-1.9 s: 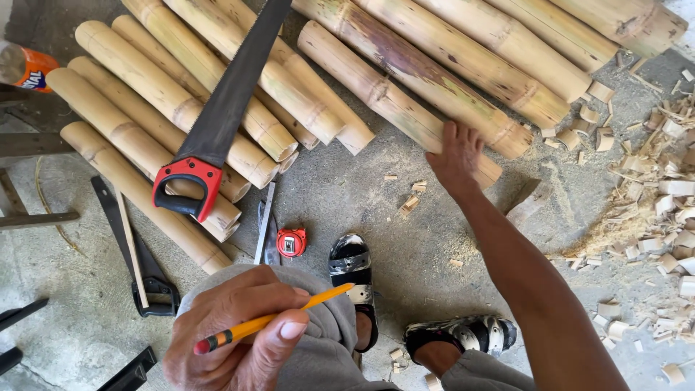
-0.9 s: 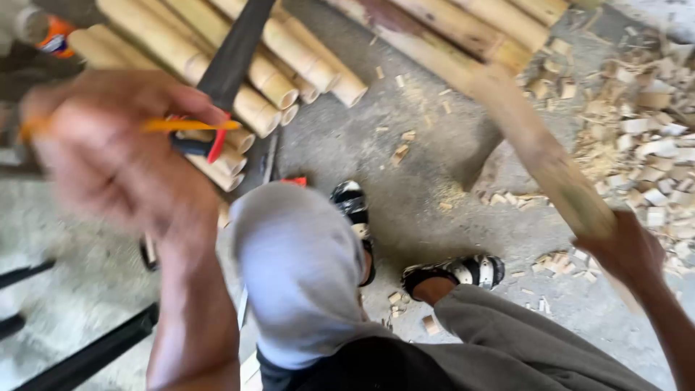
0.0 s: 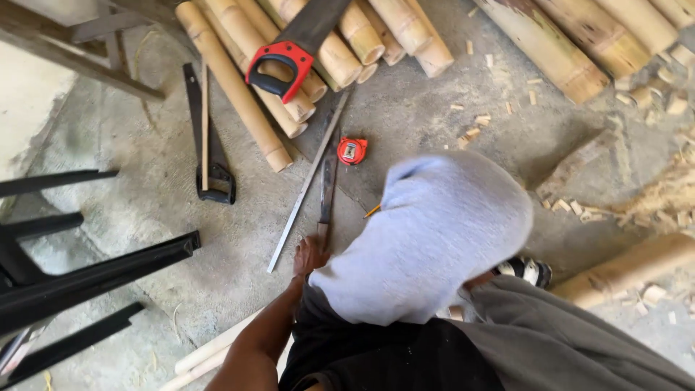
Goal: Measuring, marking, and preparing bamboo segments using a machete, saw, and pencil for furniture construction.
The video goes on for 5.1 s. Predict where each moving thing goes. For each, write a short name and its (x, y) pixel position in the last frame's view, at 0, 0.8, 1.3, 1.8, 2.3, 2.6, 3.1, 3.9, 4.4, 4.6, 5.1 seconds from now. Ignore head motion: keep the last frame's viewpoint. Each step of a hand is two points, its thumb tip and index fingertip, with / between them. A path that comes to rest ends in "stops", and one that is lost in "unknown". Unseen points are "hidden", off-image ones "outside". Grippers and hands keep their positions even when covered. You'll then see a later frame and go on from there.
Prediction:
thick bamboo segment: (630, 272) outside outside outside outside outside outside outside outside outside outside
machete: (327, 190) (293, 183) (345, 63) outside outside outside outside (674, 304) outside outside (694, 321)
left hand: (329, 251)/(311, 241) (293, 237)/(288, 241) (502, 141)/(473, 106) (677, 299)/(645, 289) outside/(634, 307) (684, 328)/(627, 311) (667, 319)/(610, 306) (654, 301)/(600, 290) (685, 327)/(619, 309) (671, 321)/(613, 307) (680, 319)/(620, 302)
right hand: (560, 361)/(590, 348) (683, 306)/outside outside outside outside outside outside outside outside outside outside

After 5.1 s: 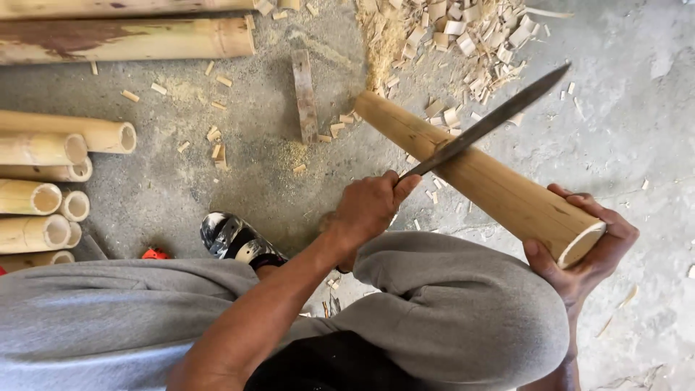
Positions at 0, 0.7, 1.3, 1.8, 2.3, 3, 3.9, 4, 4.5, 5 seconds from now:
machete: (462, 141) (474, 132) (505, 156) (427, 132) (508, 157) (467, 148) (410, 129) (461, 143) (433, 141) (449, 136)
left hand: (422, 186)/(398, 198) (428, 177)/(402, 194) (429, 191)/(406, 204) (403, 173)/(384, 191) (422, 191)/(402, 201) (421, 193)/(397, 208) (389, 164)/(371, 185) (408, 183)/(386, 203) stops
right hand: (533, 235)/(599, 212) (538, 226)/(595, 207) (541, 226)/(595, 209) (544, 225)/(599, 213) (554, 224)/(608, 213) (531, 238)/(598, 211) (538, 234)/(600, 210) (535, 236)/(603, 208) (529, 243)/(597, 211) (535, 238)/(600, 211)

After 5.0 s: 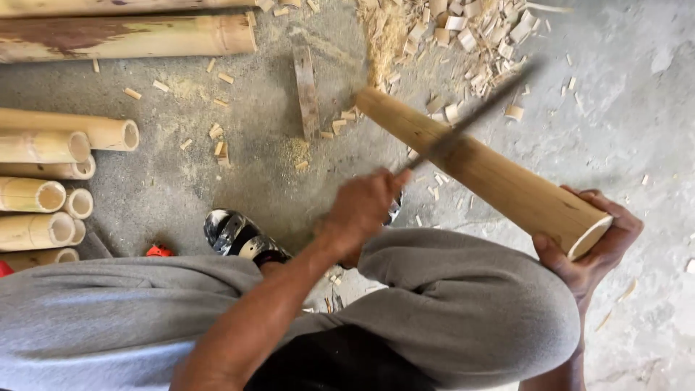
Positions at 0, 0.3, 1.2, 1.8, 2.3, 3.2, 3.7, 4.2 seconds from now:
thick bamboo segment: (481, 171) (481, 175) (508, 113) (544, 78) (562, 87) (429, 147) (409, 163) (409, 166)
machete: (451, 136) (446, 144) (252, 99) (181, 144) (186, 142) (312, 140) (384, 136) (400, 140)
left hand: (406, 183)/(387, 204) (416, 193)/(397, 209) (274, 167)/(272, 197) (224, 209)/(226, 236) (226, 208)/(229, 231) (288, 200)/(279, 216) (357, 164)/(335, 180) (359, 156)/(337, 170)
right hand: (538, 238)/(603, 210) (543, 232)/(603, 215) (464, 114)/(488, 90) outside outside/(586, 3) (440, 135)/(411, 150) (446, 166)/(408, 174) (447, 171)/(408, 182)

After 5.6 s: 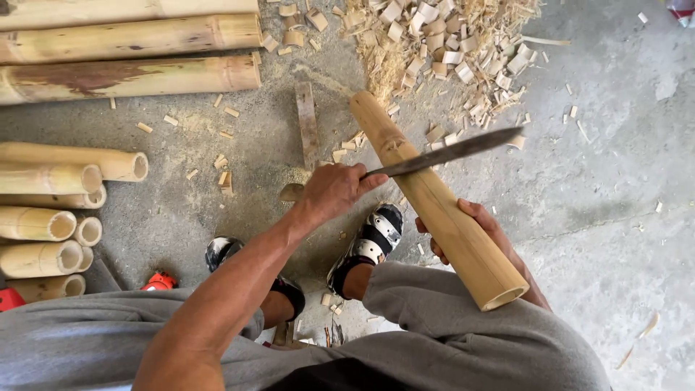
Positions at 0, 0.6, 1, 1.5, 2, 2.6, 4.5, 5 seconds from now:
thick bamboo segment: (428, 195) (430, 193) (429, 194) (429, 193) (429, 193) (430, 189) hidden (521, 170)
machete: (415, 164) (402, 146) (418, 159) (413, 154) (411, 159) (396, 142) (216, 221) (216, 221)
left hand: (377, 175)/(356, 186) (377, 173)/(354, 184) (379, 176)/(356, 186) (379, 173)/(355, 184) (375, 174)/(351, 186) (370, 166)/(347, 179) (205, 323)/(187, 326) (198, 300)/(180, 288)

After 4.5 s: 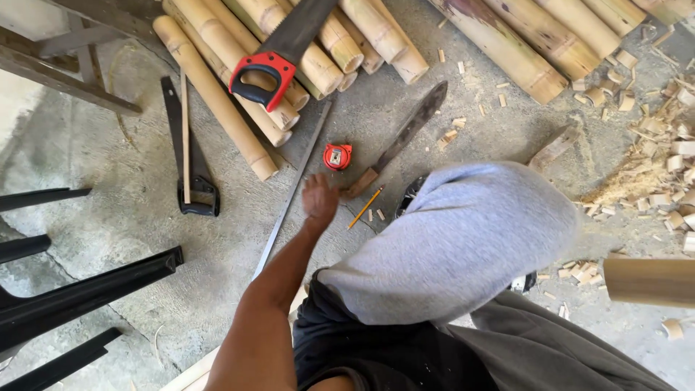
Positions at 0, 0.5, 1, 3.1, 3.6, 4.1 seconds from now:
thick bamboo segment: hidden outside (589, 267) (642, 248) (623, 288) (557, 250)
left hand: (341, 187)/(329, 176) (349, 168)/(351, 149) (337, 172)/(329, 157) (295, 307)/(285, 304) (368, 189)/(360, 189) (437, 123)/(432, 119)

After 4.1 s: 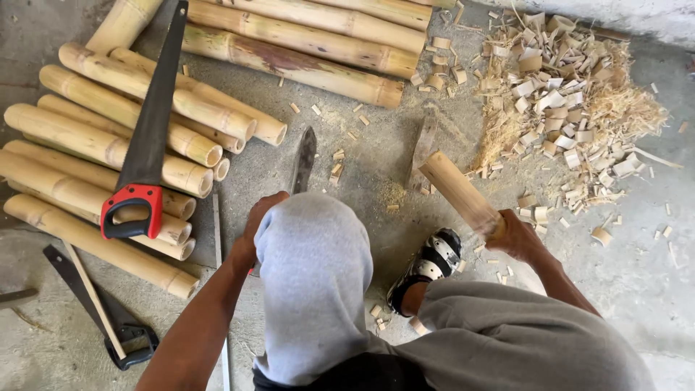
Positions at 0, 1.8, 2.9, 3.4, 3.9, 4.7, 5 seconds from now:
thick bamboo segment: (483, 217) (465, 181) (459, 164) stops
yellow pencil: (302, 272) (302, 272) hidden hidden hidden (281, 147) (378, 76)
thin bamboo strip: hidden hidden (478, 157) (477, 152) (438, 155) (455, 155) (461, 154)
right hand: (486, 249)/(496, 220) (459, 182)/(466, 156) (488, 175)/(491, 172) (496, 178)/(499, 175) (481, 181)/(484, 177) (485, 180)/(488, 179) (490, 176)/(492, 173)

